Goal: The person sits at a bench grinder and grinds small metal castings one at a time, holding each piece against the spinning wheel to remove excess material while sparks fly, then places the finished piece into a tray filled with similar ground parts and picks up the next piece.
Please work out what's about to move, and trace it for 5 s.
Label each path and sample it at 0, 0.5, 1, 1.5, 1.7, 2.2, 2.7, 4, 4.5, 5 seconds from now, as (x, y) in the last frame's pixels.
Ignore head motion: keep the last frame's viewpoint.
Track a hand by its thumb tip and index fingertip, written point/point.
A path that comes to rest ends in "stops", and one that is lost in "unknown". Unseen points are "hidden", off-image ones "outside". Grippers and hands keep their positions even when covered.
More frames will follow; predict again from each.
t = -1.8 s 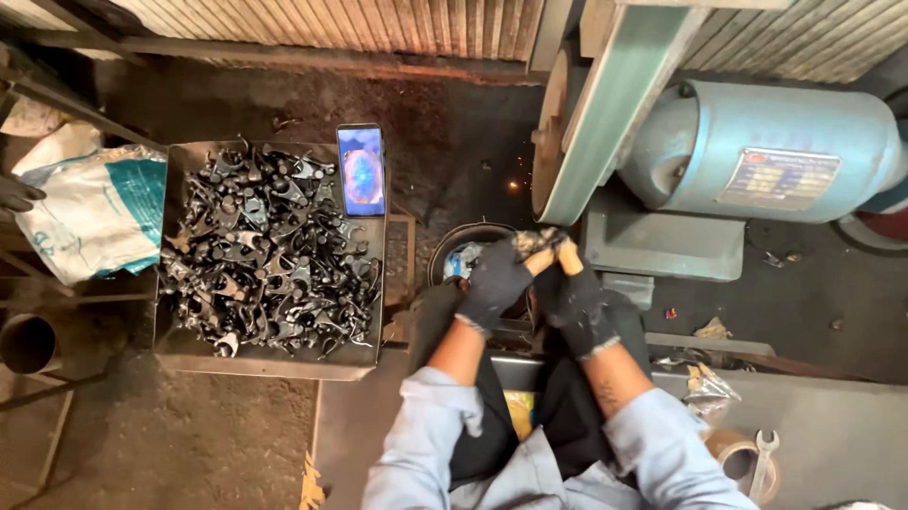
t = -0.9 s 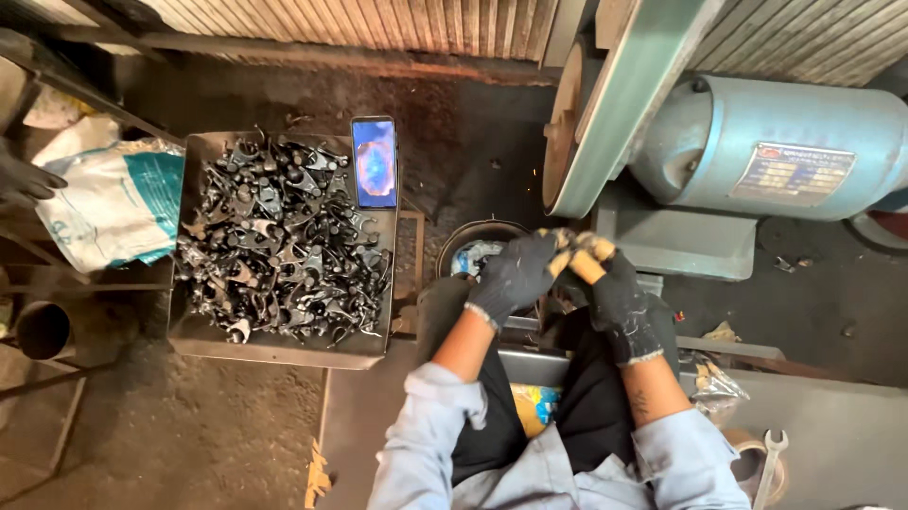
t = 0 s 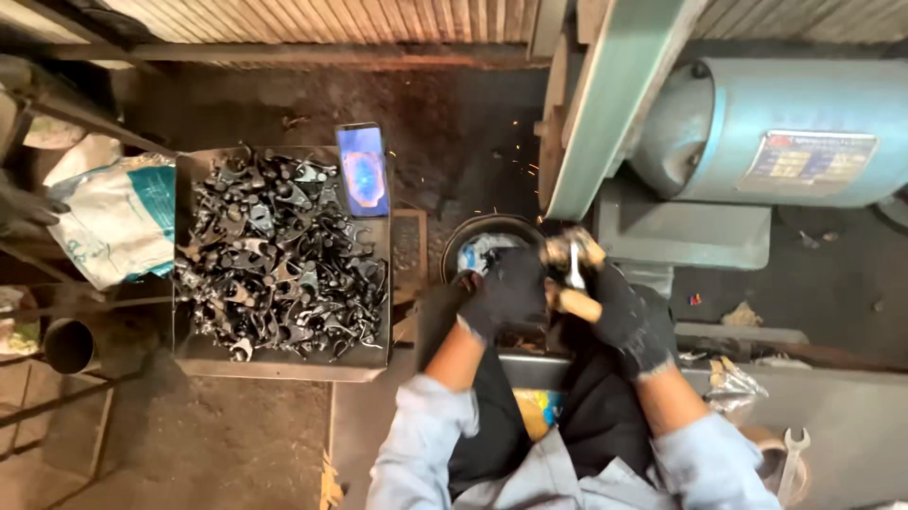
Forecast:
small forked metal casting: (572, 259) (574, 290) (557, 231) (556, 224) (542, 229) (589, 220) hidden hidden hidden hidden
small forked metal casting: hidden hidden hidden hidden hidden hidden hidden (576, 225) (591, 231) (549, 224)
left hand: (559, 291)/(565, 267) (577, 317)/(579, 280) (550, 278)/(544, 245) (560, 260)/(568, 253) (546, 268)/(558, 261) (584, 254)/(582, 243) (387, 270)/(387, 259) (563, 233)/(559, 225) (588, 252)/(590, 240) (546, 236)/(543, 232)
right hand: (552, 290)/(550, 249) (579, 317)/(592, 292) (546, 249)/(543, 237) (559, 236)/(548, 236) (552, 221)/(545, 232) (602, 211)/(590, 206) (499, 325)/(497, 293) (588, 234)/(579, 233) (597, 239)/(597, 221) (555, 221)/(552, 226)

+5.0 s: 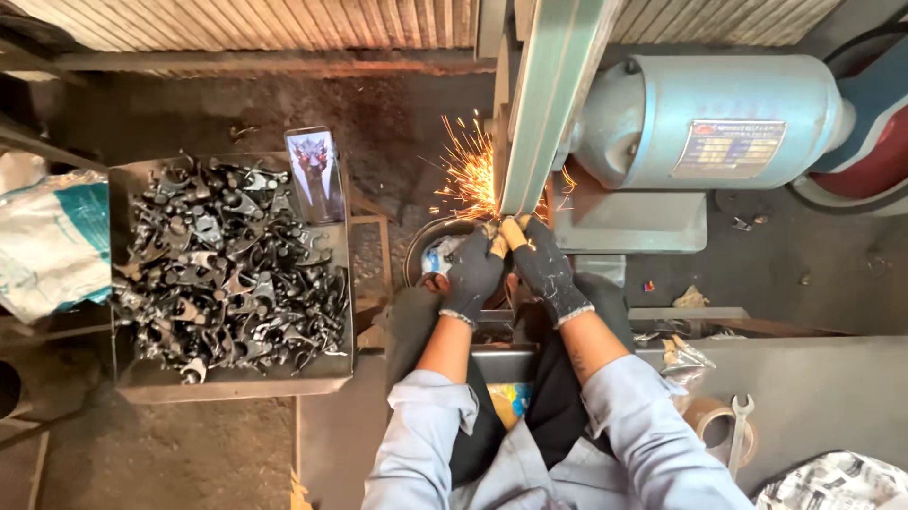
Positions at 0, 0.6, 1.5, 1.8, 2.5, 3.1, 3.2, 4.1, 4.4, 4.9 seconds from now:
small forked metal casting: (504, 222) (510, 232) (523, 248) (526, 254) (520, 257) (516, 225) (514, 226) (508, 227) (540, 217) hidden
left hand: (501, 234)/(498, 231) (522, 245)/(521, 237) (521, 271)/(511, 246) (529, 283)/(535, 257) (530, 292)/(514, 237) (501, 222)/(522, 226) (503, 227)/(523, 231) (505, 231)/(515, 244) (542, 225)/(553, 227) (324, 282)/(325, 268)
right hand: (508, 218)/(506, 224) (519, 245)/(518, 223) (522, 261)/(515, 251) (524, 287)/(510, 250) (511, 274)/(499, 263) (508, 252)/(505, 226) (500, 243)/(498, 227) (511, 237)/(509, 235) (555, 203)/(541, 210) (484, 299)/(482, 277)

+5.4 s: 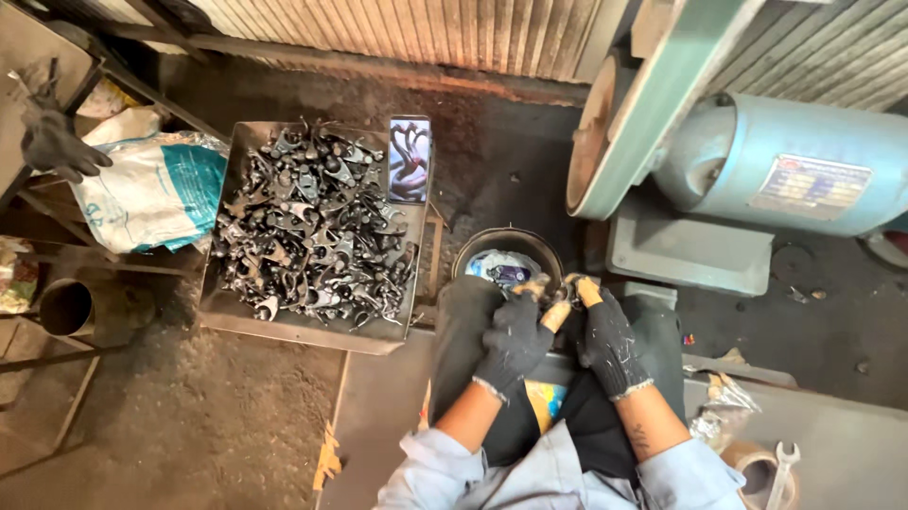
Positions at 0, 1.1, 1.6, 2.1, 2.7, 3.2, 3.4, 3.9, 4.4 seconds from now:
small forked metal casting: (559, 293) (565, 235) (582, 234) (590, 237) (576, 249) (576, 241) (579, 235) (562, 233) (578, 267)
left hand: (566, 306)/(544, 278) (569, 238)/(557, 241) (578, 240)/(585, 240) (582, 237)/(587, 235) (576, 265)/(574, 253) (581, 258)/(573, 254) (575, 248)/(568, 241) (560, 237)/(563, 236) (578, 287)/(573, 259)
right hand: (577, 281)/(559, 280) (562, 239)/(549, 240) (592, 237)/(584, 236) (598, 241)/(591, 239) (587, 247)/(573, 247) (589, 234)/(574, 238) (592, 234)/(575, 235) (572, 236)/(563, 241) (576, 276)/(569, 272)

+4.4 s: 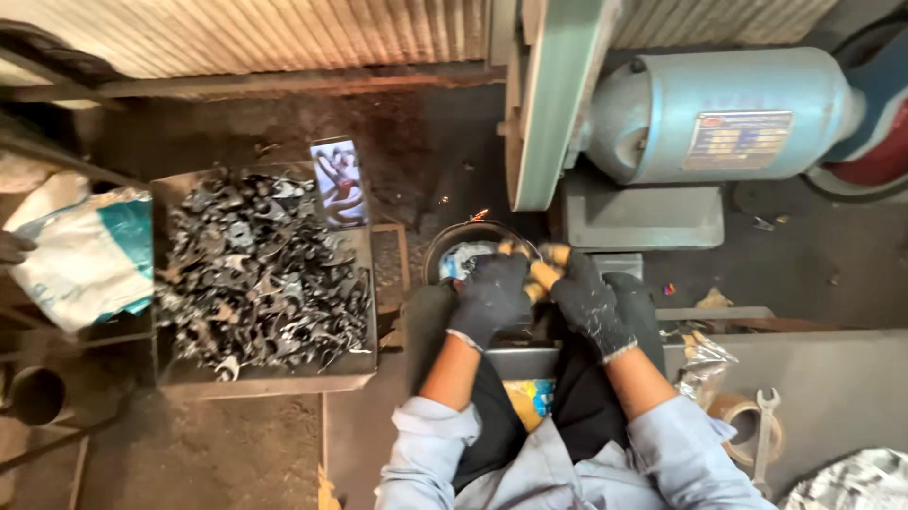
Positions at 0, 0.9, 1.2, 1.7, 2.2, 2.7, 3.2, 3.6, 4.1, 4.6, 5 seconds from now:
small forked metal casting: (532, 255) (534, 256) (544, 270) (529, 233) (525, 224) (556, 216) hidden hidden hidden hidden hidden
small forked metal casting: hidden hidden hidden hidden hidden hidden hidden (505, 268) (523, 231) (543, 220) (555, 218)
left hand: (535, 275)/(527, 247) (542, 293)/(527, 248) (549, 302)/(545, 264) (530, 270)/(529, 245) (531, 259)/(530, 250) (575, 263)/(558, 229) (352, 256)/(355, 255) (509, 295)/(499, 278) (524, 249)/(512, 251) (534, 229)/(534, 224) (556, 235)/(560, 226)
right hand: (532, 264)/(525, 262) (534, 281)/(530, 267) (555, 282)/(538, 259) (522, 266)/(522, 240) (525, 239)/(518, 238) (572, 209)/(555, 218) (520, 292)/(518, 273) (508, 280)/(495, 273) (523, 252)/(524, 244) (553, 229)/(544, 233) (572, 224)/(569, 210)

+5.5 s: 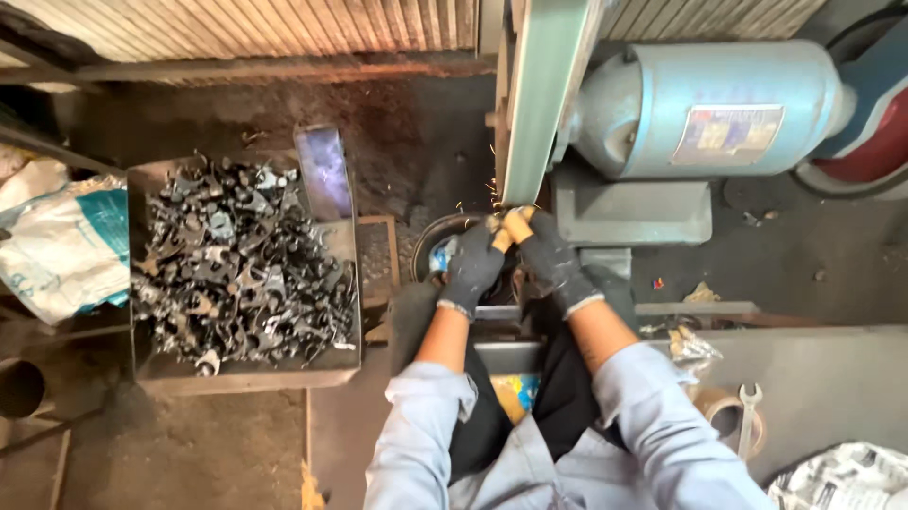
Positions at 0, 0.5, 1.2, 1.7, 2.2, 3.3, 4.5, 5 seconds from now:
small forked metal casting: (506, 214) (514, 216) (518, 211) (519, 254) (517, 216) (517, 218) (540, 209) hidden
left hand: (509, 235)/(504, 224) (513, 227)/(502, 223) (513, 212)/(514, 209) (521, 282)/(516, 249) (517, 221)/(529, 213) (513, 219)/(525, 218) (553, 214)/(560, 216) (355, 257)/(354, 241)
right hand: (512, 220)/(503, 226) (507, 224)/(509, 214) (525, 215)/(516, 217) (521, 270)/(518, 259) (512, 249)/(508, 229) (522, 233)/(513, 227) (543, 209)/(529, 202) (631, 500)/(589, 450)

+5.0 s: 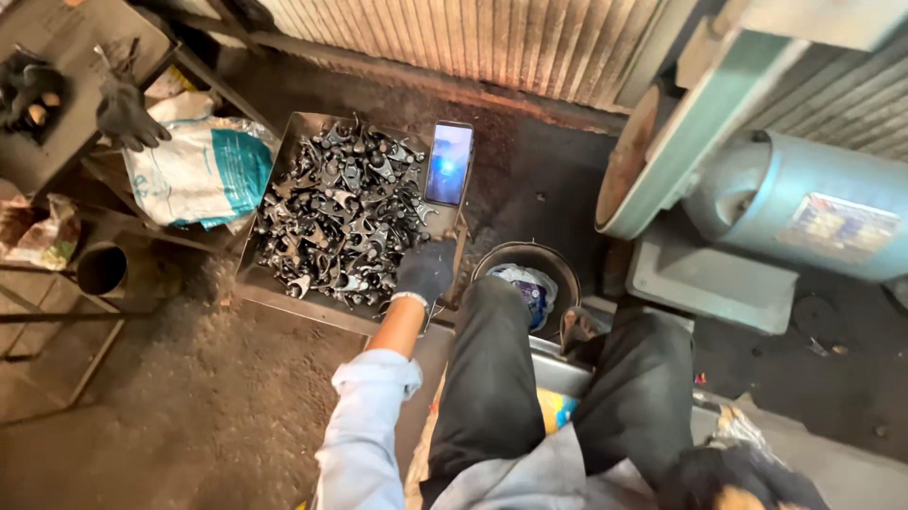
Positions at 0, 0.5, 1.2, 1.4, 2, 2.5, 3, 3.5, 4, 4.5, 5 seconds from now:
small forked metal casting: hidden hidden hidden hidden (525, 292) (605, 325) (590, 325) (588, 255) (614, 257) (610, 278) (601, 261)
left hand: (445, 247)/(447, 234) (452, 246)/(449, 232) (458, 245)/(438, 222) (457, 244)/(435, 224) (540, 302)/(525, 283) (604, 337)/(585, 320) (581, 336)/(585, 340) (592, 255)/(584, 252) (603, 258)/(604, 256) (597, 294)/(590, 287) (602, 277)/(592, 271)
right hand: (706, 484)/(673, 434) outside outside outside (597, 367)/(594, 343) (613, 324)/(601, 319) (601, 331)/(586, 319) (593, 254)/(578, 254) (622, 261)/(616, 260) (617, 277)/(618, 266) (613, 254)/(601, 261)

